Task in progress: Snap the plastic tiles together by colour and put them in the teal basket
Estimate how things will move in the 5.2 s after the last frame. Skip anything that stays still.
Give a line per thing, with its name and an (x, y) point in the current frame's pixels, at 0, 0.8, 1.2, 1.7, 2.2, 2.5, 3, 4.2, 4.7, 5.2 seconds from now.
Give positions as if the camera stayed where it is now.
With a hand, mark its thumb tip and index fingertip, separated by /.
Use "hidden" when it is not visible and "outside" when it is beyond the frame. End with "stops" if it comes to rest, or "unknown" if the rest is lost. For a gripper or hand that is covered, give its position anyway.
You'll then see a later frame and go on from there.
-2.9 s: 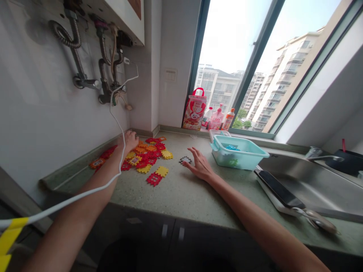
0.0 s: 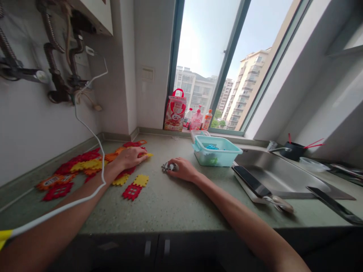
grey plastic tile stack: (169, 167) (174, 164) (215, 139) hidden hidden hidden hidden hidden hidden hidden
grey plastic tile: hidden hidden (141, 160) (158, 165) (165, 170) (177, 159) hidden hidden hidden hidden
left hand: (148, 156)/(148, 155) (141, 162)/(139, 162) (143, 163)/(139, 154) (159, 169)/(153, 166) (160, 161)/(156, 164) (153, 157)/(148, 156) (136, 153)/(130, 149) (139, 148)/(135, 145) stops
right hand: (169, 173)/(168, 167) (177, 170)/(172, 164) (214, 140)/(216, 136) (219, 140)/(225, 141) (164, 177)/(161, 173) (178, 163)/(175, 158) (226, 138)/(228, 140) unknown

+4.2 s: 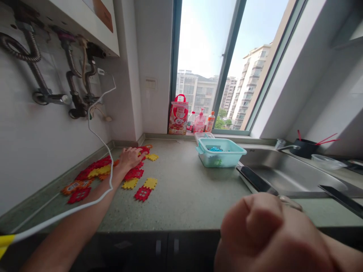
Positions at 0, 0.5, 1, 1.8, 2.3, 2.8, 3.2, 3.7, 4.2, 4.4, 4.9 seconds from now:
red plastic window tile: (142, 194) (142, 194) (142, 194) (154, 181) (163, 178) (164, 178) (165, 178) (168, 175) (176, 160) stops
yellow plastic tile: (150, 183) (150, 183) (150, 183) (162, 174) (171, 173) (172, 173) (172, 173) (176, 171) (182, 163) hidden hidden
yellow plastic tile: (151, 157) (151, 157) (151, 157) (151, 157) (151, 157) (151, 157) (151, 157) (162, 160) (169, 158) stops
red plastic tile: hidden hidden hidden hidden hidden hidden (153, 154) (161, 155) stops
red plastic tile: hidden hidden hidden hidden hidden hidden hidden hidden (166, 184) (164, 181) (161, 171)
left hand: (146, 153)/(142, 151) (146, 154)/(141, 152) (146, 153)/(142, 151) (149, 160)/(146, 154) (139, 153)/(141, 151) (151, 159)/(141, 153) (152, 161)/(149, 152) (156, 165)/(155, 154) (167, 179)/(176, 167) (165, 177)/(173, 167) (167, 177)/(167, 173)

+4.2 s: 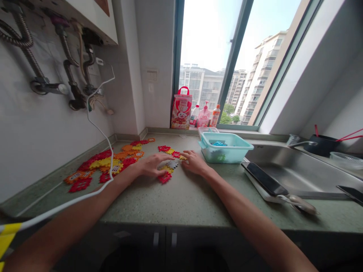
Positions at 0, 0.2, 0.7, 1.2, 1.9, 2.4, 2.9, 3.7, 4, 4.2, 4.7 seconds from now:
red plastic window tile: (176, 154) (176, 154) (176, 154) (176, 154) (176, 154) (177, 155) (168, 165) hidden hidden hidden hidden
yellow plastic tile: (183, 157) hidden hidden hidden (184, 157) hidden hidden (171, 165) (173, 165) (174, 164) (179, 163)
red plastic tile: (165, 178) (163, 175) (161, 164) (160, 163) hidden hidden hidden hidden hidden hidden hidden
yellow plastic tile: (167, 170) (169, 169) (166, 166) (167, 165) (158, 158) (156, 154) (156, 154) hidden hidden hidden hidden
left hand: (166, 172)/(176, 161) (165, 170)/(173, 160) (166, 171)/(167, 167) (165, 170)/(167, 165) (157, 160)/(162, 156) (152, 148)/(151, 148) unknown
right hand: (183, 162)/(178, 155) (179, 167)/(173, 164) (170, 172)/(173, 165) (173, 172)/(175, 167) (217, 135)/(222, 130) (178, 163)/(177, 155) (172, 167)/(169, 167) (172, 169)/(172, 164) (176, 167)/(174, 163) (175, 168)/(175, 164) (179, 167)/(181, 164)

